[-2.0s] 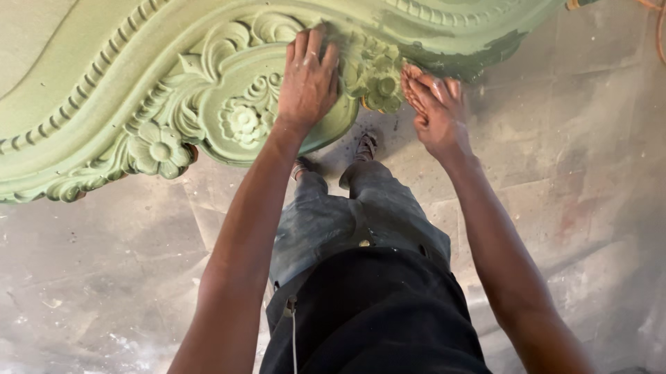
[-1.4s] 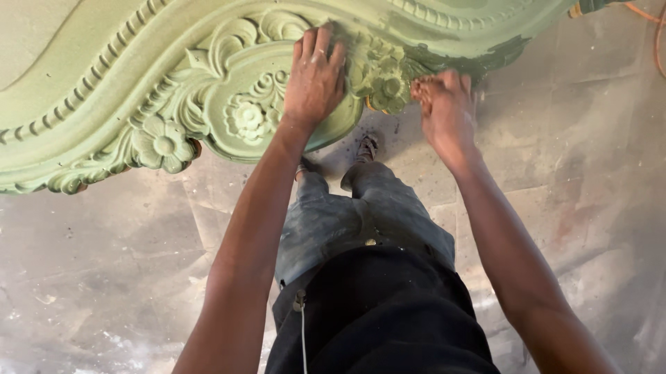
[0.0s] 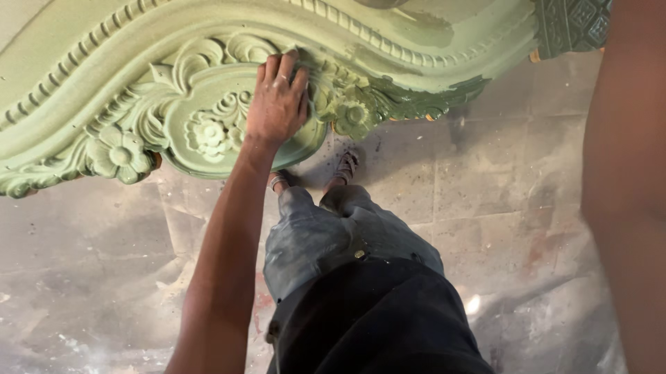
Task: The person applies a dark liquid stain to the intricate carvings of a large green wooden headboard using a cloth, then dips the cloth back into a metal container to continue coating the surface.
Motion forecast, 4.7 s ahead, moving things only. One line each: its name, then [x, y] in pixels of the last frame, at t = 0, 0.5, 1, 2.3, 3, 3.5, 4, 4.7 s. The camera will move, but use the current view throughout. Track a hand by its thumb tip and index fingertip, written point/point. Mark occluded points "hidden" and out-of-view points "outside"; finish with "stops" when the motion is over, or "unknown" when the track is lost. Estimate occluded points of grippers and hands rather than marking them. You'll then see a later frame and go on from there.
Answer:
orange-brown cloth: hidden [357, 90] [338, 80] [275, 33] [292, 24] [299, 65] [326, 77] [344, 96]
left hand: [303, 88]/[301, 70] [294, 73]/[288, 50] [233, 49]/[228, 32] [192, 96]/[173, 65] [190, 96]/[176, 68] [190, 91]/[176, 68] stops
right hand: [432, 51]/[440, 19] [360, 112]/[352, 84] [354, 97]/[330, 79] [302, 44]/[285, 13] [320, 33]/outside [315, 89]/[292, 66] [342, 104]/[318, 80] [353, 122]/[336, 101]

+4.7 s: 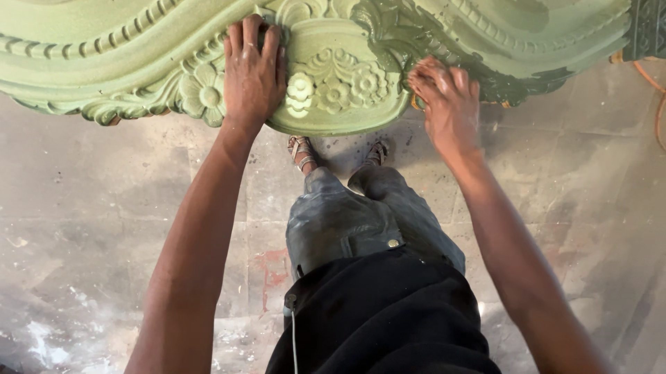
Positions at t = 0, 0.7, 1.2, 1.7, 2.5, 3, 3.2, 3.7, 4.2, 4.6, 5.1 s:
orange-brown cloth: [424, 81] [454, 96] [458, 86] [436, 84] [443, 26] [358, 15] [343, 6] [331, 25] outside outside outside
right hand: [427, 108]/[415, 85] [456, 121]/[439, 103] [460, 100]/[444, 84] [448, 103]/[441, 76] [444, 35]/outside [380, 29]/[343, 10] [353, 19]/outside [353, 45]/[326, 17] outside [342, 6]/outside outside

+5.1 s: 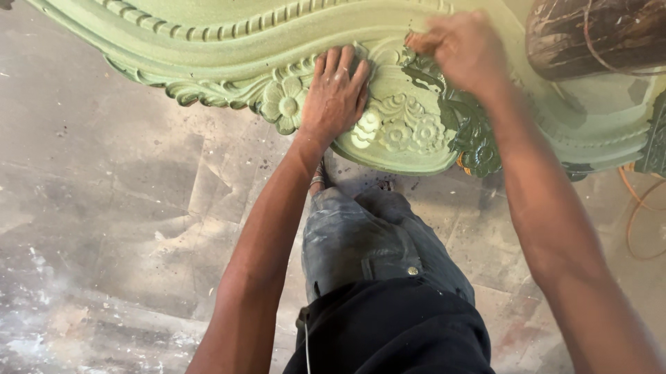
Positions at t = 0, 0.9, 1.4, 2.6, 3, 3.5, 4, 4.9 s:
orange-brown cloth: [423, 43] [446, 49] [399, 52] [413, 35] [402, 53] [420, 18] [421, 42] [375, 44]
left hand: [365, 85]/[361, 62] [365, 85]/[362, 58] [355, 92]/[362, 43] [348, 96]/[358, 47] [354, 98]/[360, 47] [349, 93]/[353, 46] [348, 96]/[355, 47] [345, 90]/[360, 49]
right hand: [439, 43]/[427, 36] [445, 62]/[439, 55] [408, 67]/[397, 54] [418, 47]/[400, 48] [413, 78]/[400, 59] [426, 29]/outside [426, 43]/[417, 43] [386, 53]/[378, 52]

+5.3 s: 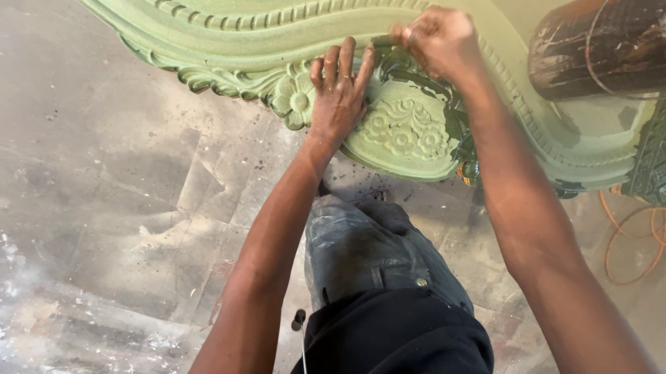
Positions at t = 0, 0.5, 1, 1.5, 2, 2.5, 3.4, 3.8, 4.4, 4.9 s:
orange-brown cloth: [409, 37] [391, 51] [371, 66] [363, 52] [357, 53] [352, 53] [400, 39] [374, 52] [505, 154] [542, 175]
left hand: [361, 106]/[367, 49] [351, 86]/[369, 45] [336, 74]/[346, 34] [281, 56]/[268, 22] [278, 57]/[266, 24] [277, 57]/[266, 26] [273, 56]/[263, 27] [260, 57]/[255, 20] [256, 47]/[253, 18] [279, 39]/[272, 12]
right hand: [412, 31]/[412, 38] [400, 57]/[386, 47] [389, 79]/[366, 67] [389, 59]/[358, 52] [354, 63]/[345, 57] [360, 63]/[347, 58] [403, 55]/[392, 22] [406, 54]/[370, 47] [512, 171]/[507, 150] [541, 170]/[558, 149]

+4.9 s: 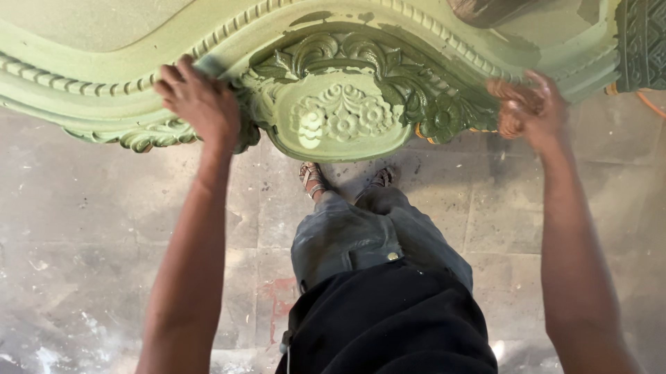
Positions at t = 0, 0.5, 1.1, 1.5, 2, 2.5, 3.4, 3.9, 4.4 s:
orange-brown cloth: [514, 108] [450, 97] [432, 93] [432, 88] [447, 73] [429, 80] [395, 67] [382, 52] [355, 55]
left hand: [210, 80]/[194, 60] [253, 78]/[237, 48] [253, 78]/[239, 52] [255, 78]/[240, 50] [253, 76]/[240, 50] [254, 75]/[242, 49] [256, 79]/[241, 52] stops
right hand: [511, 104]/[520, 76] [455, 103]/[452, 87] [436, 103]/[431, 87] [434, 91]/[439, 73] [450, 76]/[450, 54] [438, 84]/[438, 68] [407, 79]/[394, 63] [388, 55]/[375, 27] [370, 62]/[358, 58]

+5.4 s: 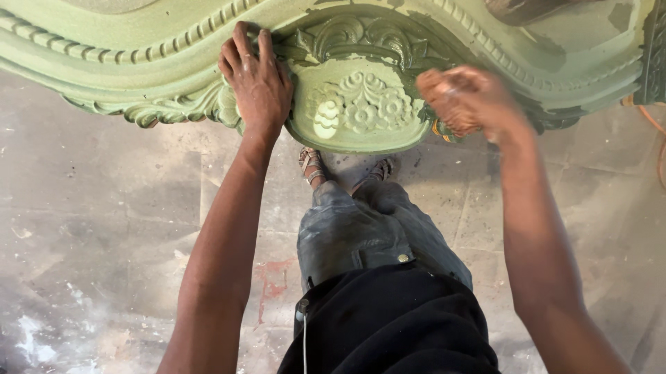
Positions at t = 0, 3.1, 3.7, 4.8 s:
orange-brown cloth: [447, 101] hidden [475, 125] outside
left hand: [278, 63]/[263, 32] [218, 70]/[205, 52] [224, 69]/[209, 42] [358, 58]/[342, 3]
right hand: [444, 92]/[444, 84] [318, 147]/[294, 124] [497, 116]/[499, 101] outside

